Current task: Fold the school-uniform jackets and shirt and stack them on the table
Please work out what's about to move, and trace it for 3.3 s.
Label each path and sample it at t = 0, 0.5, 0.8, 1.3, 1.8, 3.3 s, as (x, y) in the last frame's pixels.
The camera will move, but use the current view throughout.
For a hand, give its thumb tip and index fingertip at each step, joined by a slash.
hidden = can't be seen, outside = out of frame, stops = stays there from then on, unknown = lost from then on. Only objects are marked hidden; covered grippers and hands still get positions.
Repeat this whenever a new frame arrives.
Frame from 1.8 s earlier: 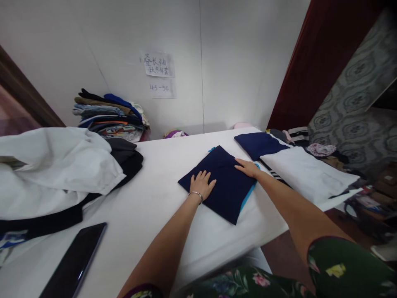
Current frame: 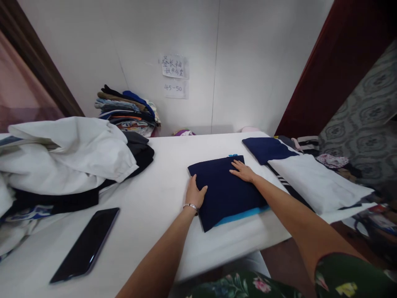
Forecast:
folded navy jacket with light-blue trim: (227, 191) (226, 190) (226, 187) (228, 185) (226, 188) (232, 177)
right hand: (230, 170)/(231, 163) (249, 178)/(252, 170) (271, 190)/(275, 182) (263, 203)/(250, 206) (248, 190)/(238, 190) unknown

